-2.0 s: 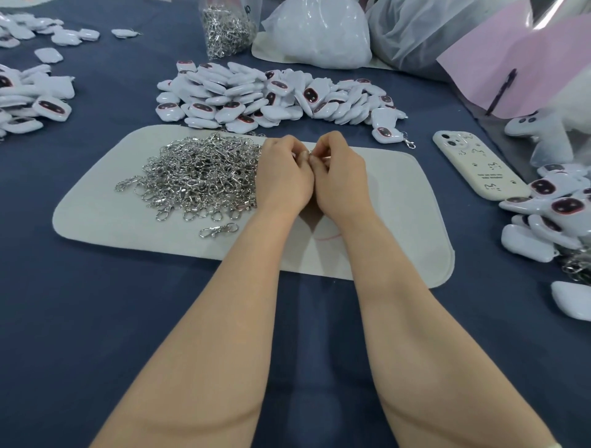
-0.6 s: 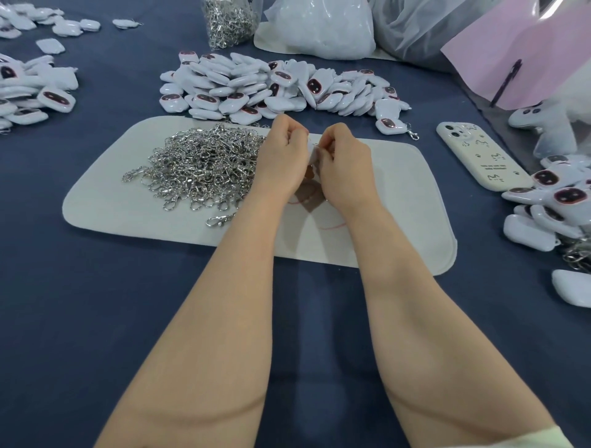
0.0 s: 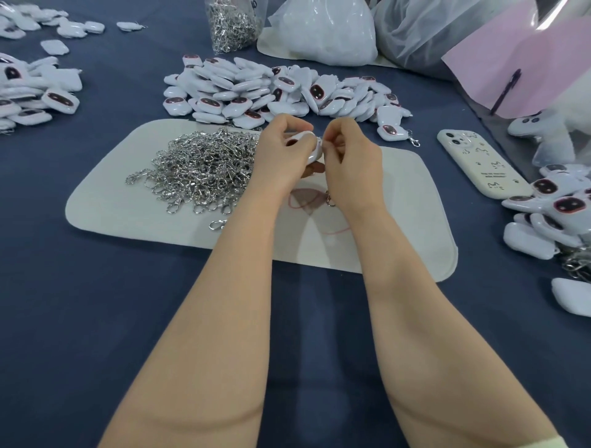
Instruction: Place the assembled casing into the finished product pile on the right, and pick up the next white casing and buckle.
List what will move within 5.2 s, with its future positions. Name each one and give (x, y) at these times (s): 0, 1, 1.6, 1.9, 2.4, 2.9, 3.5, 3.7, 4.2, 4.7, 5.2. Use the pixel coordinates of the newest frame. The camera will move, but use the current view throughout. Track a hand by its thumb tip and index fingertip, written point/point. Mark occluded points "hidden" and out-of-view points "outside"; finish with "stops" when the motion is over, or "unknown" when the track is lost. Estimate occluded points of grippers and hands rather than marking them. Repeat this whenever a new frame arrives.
white casing with dark face: (305, 145) (300, 144) (293, 138) (288, 131) (287, 128) (288, 128) (280, 124) (286, 123) (290, 125) stops
left hand: (305, 144)/(313, 130) (303, 145)/(300, 134) (290, 138)/(310, 126) (320, 142)/(318, 142) (312, 139)/(317, 141) (321, 141)/(322, 139) (308, 133)/(312, 136) (315, 134)/(315, 137) (314, 136)/(314, 139) stops

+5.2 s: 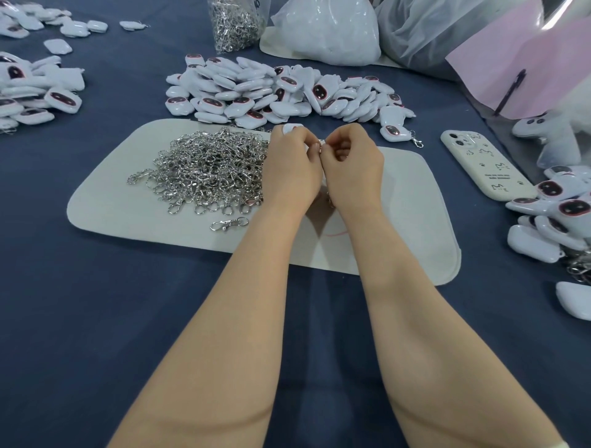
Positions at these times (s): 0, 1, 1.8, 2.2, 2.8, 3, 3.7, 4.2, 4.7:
white casing with dark face: (292, 129) (292, 131) (291, 131) (291, 132) (291, 133) (289, 132) (287, 129) (298, 141) (303, 140)
left hand: (313, 139)/(313, 141) (313, 141)/(313, 143) (312, 142)/(312, 144) (310, 142)/(311, 144) (309, 143)/(310, 144) (306, 143)/(308, 143) (308, 139)/(313, 140) (312, 140)/(319, 140) (311, 144)/(305, 129)

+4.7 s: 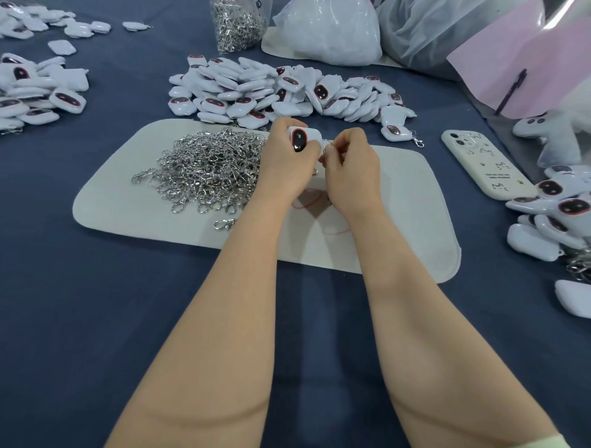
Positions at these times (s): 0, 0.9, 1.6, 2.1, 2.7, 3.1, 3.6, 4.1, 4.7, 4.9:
left hand: (312, 144)/(307, 129) (307, 144)/(299, 130) (308, 142)/(302, 126) (310, 145)/(306, 131) (298, 138)/(292, 119) (320, 140)/(321, 139) (312, 132)/(312, 135) (312, 134)/(316, 135) stops
right hand: (335, 146)/(333, 144) (329, 151)/(324, 149) (327, 152)/(323, 151) (334, 148)/(334, 147) (337, 149)/(334, 144) (333, 144)/(328, 137) (329, 141)/(324, 136) (328, 144)/(328, 136) stops

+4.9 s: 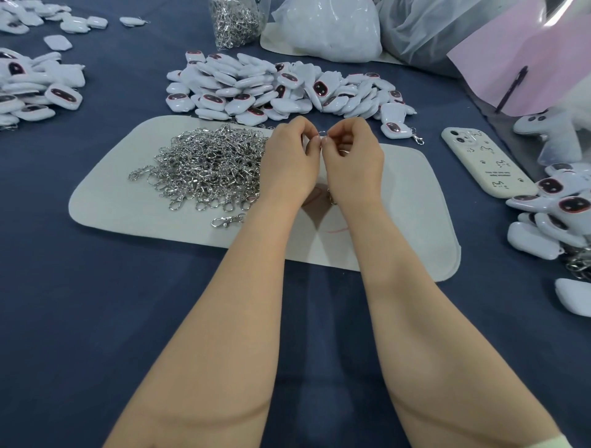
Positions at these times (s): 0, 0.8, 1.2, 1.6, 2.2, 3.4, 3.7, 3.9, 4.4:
metal swivel clasp: (322, 135) (320, 139) (319, 140) (326, 148) (324, 147) (320, 143) (318, 140) (316, 148) (323, 136)
left hand: (313, 135)/(314, 135) (308, 138)/(313, 140) (311, 138)/(314, 139) (312, 145)/(313, 120) (310, 143)/(308, 127) (309, 140)/(306, 136) (305, 140)/(305, 128) (304, 133)/(305, 120) (309, 141)/(302, 137)

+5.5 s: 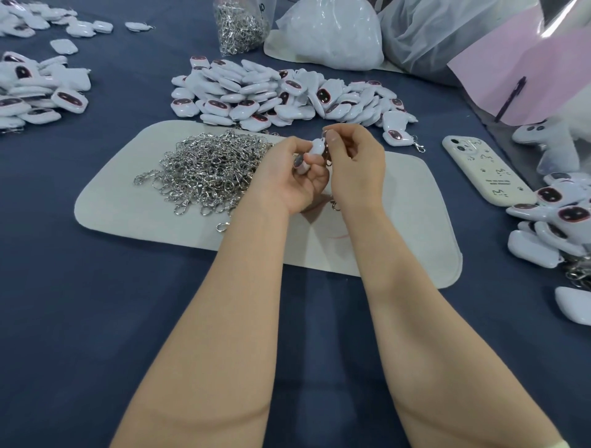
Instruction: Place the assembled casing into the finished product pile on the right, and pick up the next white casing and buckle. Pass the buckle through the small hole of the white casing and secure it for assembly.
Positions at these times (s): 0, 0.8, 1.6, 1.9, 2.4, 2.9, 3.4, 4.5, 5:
white casing with dark face: (310, 153) (301, 148) (301, 138) (298, 133) (314, 130) (549, 151) outside hidden hidden
metal swivel clasp: (327, 150) (314, 141) (324, 152) (317, 154) (329, 169) (522, 195) hidden hidden hidden
left hand: (312, 150)/(305, 147) (302, 147)/(296, 147) (300, 135)/(302, 128) (301, 133)/(304, 124) (308, 122)/(306, 118) (545, 142)/(532, 144) outside/(577, 195) (367, 121)/(373, 121) (375, 122)/(380, 121)
right hand: (333, 133)/(326, 132) (319, 146)/(313, 138) (332, 142)/(325, 145) (330, 150)/(320, 151) (332, 132)/(321, 146) (576, 160)/(574, 156) outside (383, 147)/(390, 135) (398, 134)/(410, 125)

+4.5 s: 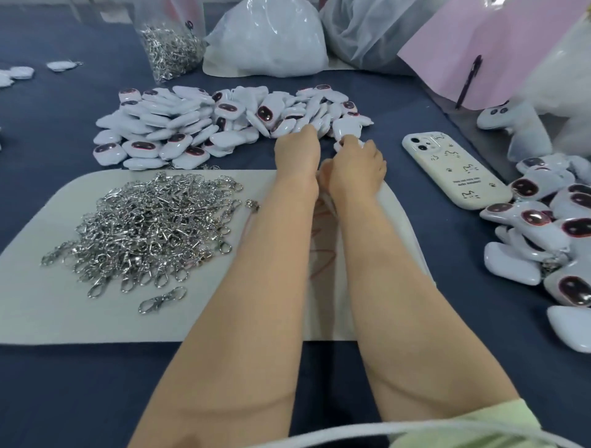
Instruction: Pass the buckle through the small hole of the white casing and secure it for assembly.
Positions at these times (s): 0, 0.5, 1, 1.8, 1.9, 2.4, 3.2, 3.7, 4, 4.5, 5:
white casing with attached clasp: (344, 144) (350, 139) (442, 213) stops
white casing with dark face: (347, 127) (347, 127) (348, 129) (303, 136) (273, 153) (244, 175) (255, 179) (258, 175) (256, 174) stops
metal swivel clasp: (286, 243) (286, 243) (286, 243) (286, 243) (286, 243) (286, 232) (290, 204) (281, 191) stops
left hand: (310, 138)/(314, 139) (319, 138)/(322, 138) (339, 139)/(348, 136) (301, 138)/(307, 141) (270, 152)/(263, 154) (237, 180)/(250, 180) (244, 181)/(236, 146) (277, 191)/(280, 190) (275, 192)/(277, 188) (270, 185)/(276, 190) (269, 187)/(271, 188)
right hand: (337, 160)/(344, 145) (348, 145)/(361, 132) (350, 143)/(349, 124) (310, 136)/(328, 128) (299, 164)/(310, 161) (284, 223)/(294, 210) (306, 187)/(300, 178) (297, 186)/(288, 172) (296, 192)/(283, 174) (291, 188)/(282, 184) (286, 191)/(282, 190)

